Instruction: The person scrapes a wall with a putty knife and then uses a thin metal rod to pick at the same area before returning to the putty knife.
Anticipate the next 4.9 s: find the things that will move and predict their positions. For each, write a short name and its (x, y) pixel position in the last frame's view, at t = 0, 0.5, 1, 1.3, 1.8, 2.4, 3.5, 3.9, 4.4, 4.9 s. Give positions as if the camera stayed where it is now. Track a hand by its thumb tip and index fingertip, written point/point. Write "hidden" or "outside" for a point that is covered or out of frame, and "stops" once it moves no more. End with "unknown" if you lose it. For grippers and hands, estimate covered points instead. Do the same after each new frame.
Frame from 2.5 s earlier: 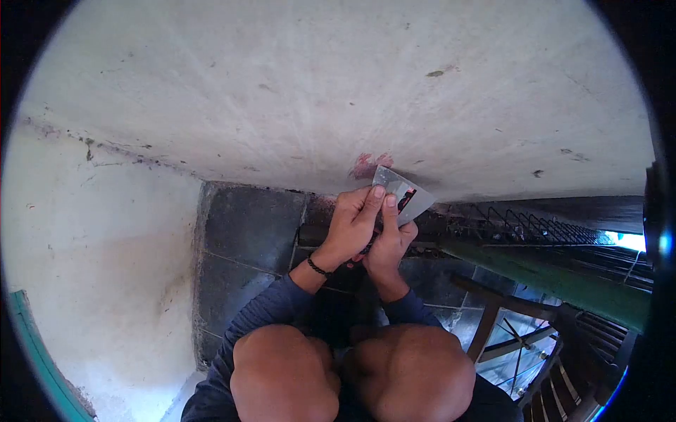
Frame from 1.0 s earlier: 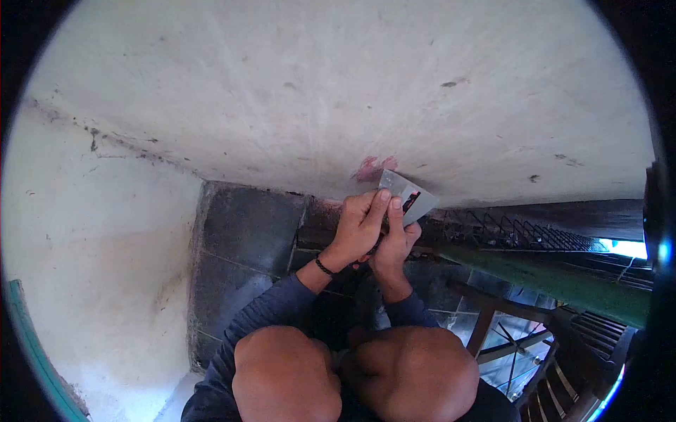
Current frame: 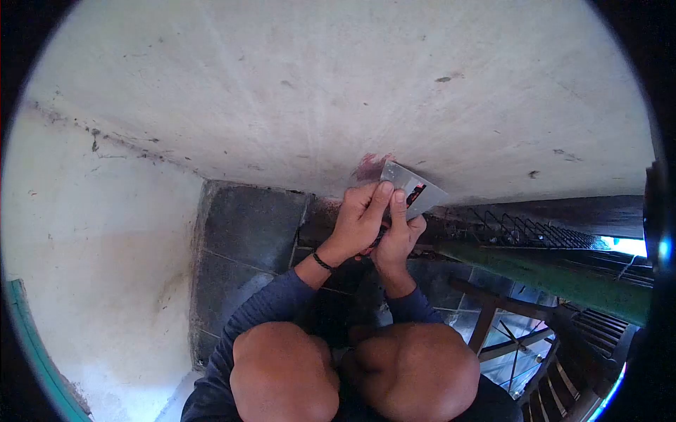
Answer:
wide metal putty knife with black and orange handle: (410, 193) (412, 193) (408, 194) (409, 194) (406, 196) (428, 187) (410, 196) (426, 187) (412, 195) (414, 195)
left hand: (388, 185)/(392, 198) (389, 185)/(394, 201) (389, 187)/(395, 200) (391, 185)/(397, 200) (386, 188)/(391, 200) (400, 177)/(399, 191) (391, 186)/(391, 203) (403, 178)/(402, 195) (392, 186)/(395, 200) (395, 185)/(396, 200)
right hand: (400, 194)/(390, 195) (401, 196)/(391, 194) (401, 196)/(392, 196) (402, 196)/(393, 195) (398, 194)/(388, 195) (416, 186)/(402, 184) (400, 196)/(389, 197) (415, 189)/(401, 188) (405, 195)/(397, 192) (406, 194)/(396, 196)

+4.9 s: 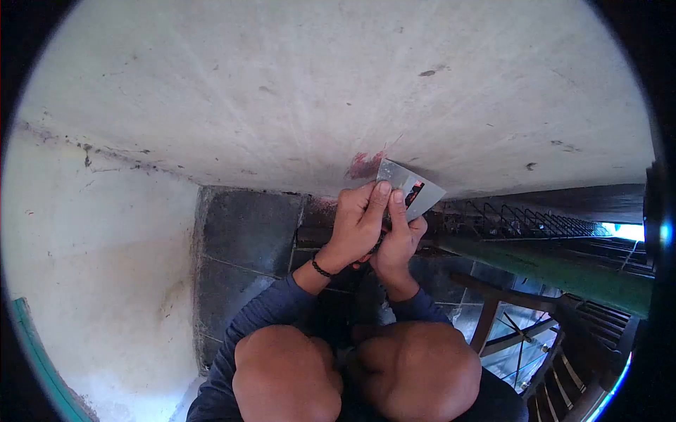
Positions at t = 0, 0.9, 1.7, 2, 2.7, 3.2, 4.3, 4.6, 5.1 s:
wide metal putty knife with black and orange handle: (409, 193) (407, 192) (414, 188) (419, 185) (418, 187) (399, 194) (414, 193) (413, 194) (423, 188)
left hand: (388, 184)/(391, 198) (386, 182)/(389, 199) (390, 182)/(394, 196) (394, 181)/(394, 198) (395, 178)/(397, 193) (381, 183)/(386, 201) (396, 179)/(395, 203) (395, 178)/(395, 202) (405, 173)/(403, 197)
right hand: (401, 192)/(390, 194) (398, 192)/(388, 190) (404, 191)/(391, 193) (407, 190)/(394, 190) (407, 191)/(393, 195) (393, 210)/(384, 206) (402, 205)/(393, 197) (404, 204)/(394, 197) (412, 200)/(402, 189)

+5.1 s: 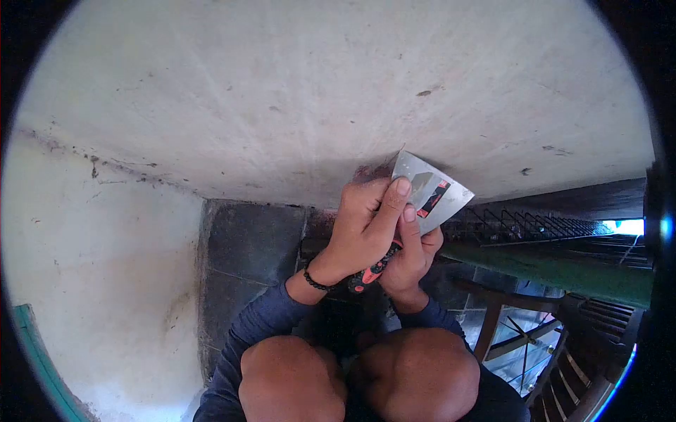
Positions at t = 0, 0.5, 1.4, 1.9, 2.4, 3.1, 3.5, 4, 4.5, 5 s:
wide metal putty knife with black and orange handle: (423, 197) (417, 202) (444, 185) (426, 195) (418, 201) (418, 198) (416, 200) (405, 204) (413, 202) (405, 204)
left hand: (404, 184)/(404, 207) (399, 189)/(402, 208) (427, 170)/(417, 195) (407, 183)/(403, 208) (400, 189)/(404, 207) (402, 188)/(401, 208) (398, 189)/(399, 210) (390, 192)/(391, 213) (395, 189)/(395, 212) (390, 193)/(389, 212)
right hand: (412, 210)/(403, 200) (406, 214)/(398, 204) (430, 199)/(417, 188) (417, 208)/(404, 200) (410, 212)/(400, 202) (411, 210)/(400, 202) (408, 212)/(397, 206) (397, 216)/(388, 210) (402, 214)/(393, 208) (397, 215)/(388, 211)

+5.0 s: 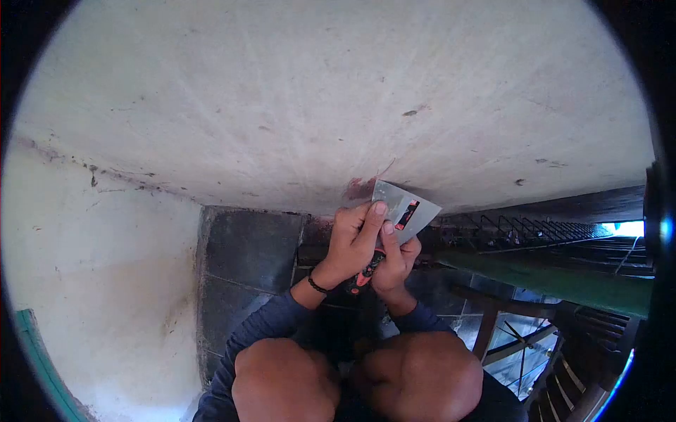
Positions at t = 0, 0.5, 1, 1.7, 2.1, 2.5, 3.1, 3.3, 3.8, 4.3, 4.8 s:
wide metal putty knife with black and orange handle: (398, 215) (396, 214) (401, 213) (396, 215) (397, 216) (422, 197) (398, 215) (397, 216) (399, 215) (418, 205) (396, 215)
left hand: (382, 204)/(382, 222) (381, 206)/(384, 221) (382, 204)/(390, 220) (379, 205)/(383, 224) (381, 206)/(390, 220) (403, 190)/(399, 210) (382, 205)/(385, 223) (381, 204)/(385, 223) (383, 204)/(383, 224) (398, 196)/(394, 215) (381, 205)/(383, 224)
right hand: (390, 226)/(381, 222) (389, 225)/(380, 221) (396, 224)/(387, 218) (392, 225)/(383, 219) (393, 224)/(383, 220) (411, 211)/(401, 203) (391, 225)/(382, 221) (392, 225)/(384, 220) (392, 224)/(384, 220) (409, 213)/(396, 209) (390, 223)/(382, 219)

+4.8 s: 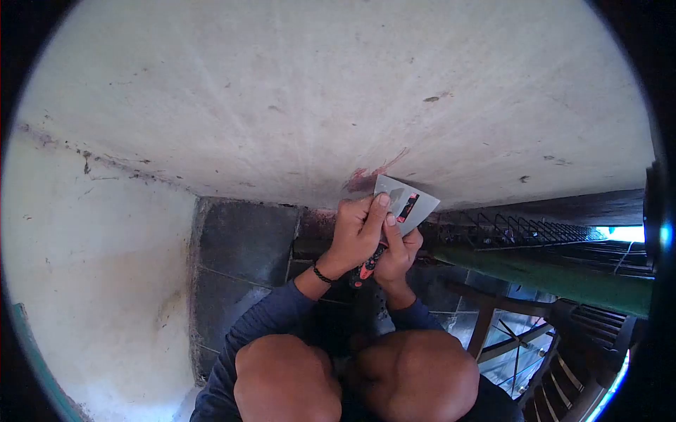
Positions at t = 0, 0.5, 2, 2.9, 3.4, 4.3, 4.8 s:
wide metal putty knife with black and orange handle: (399, 208) (436, 194) (399, 208) stops
left hand: (385, 197)/(385, 217) (419, 182)/(410, 202) (385, 197)/(384, 216) stops
right hand: (393, 216)/(384, 212) (421, 209)/(409, 201) (392, 218)/(384, 213) stops

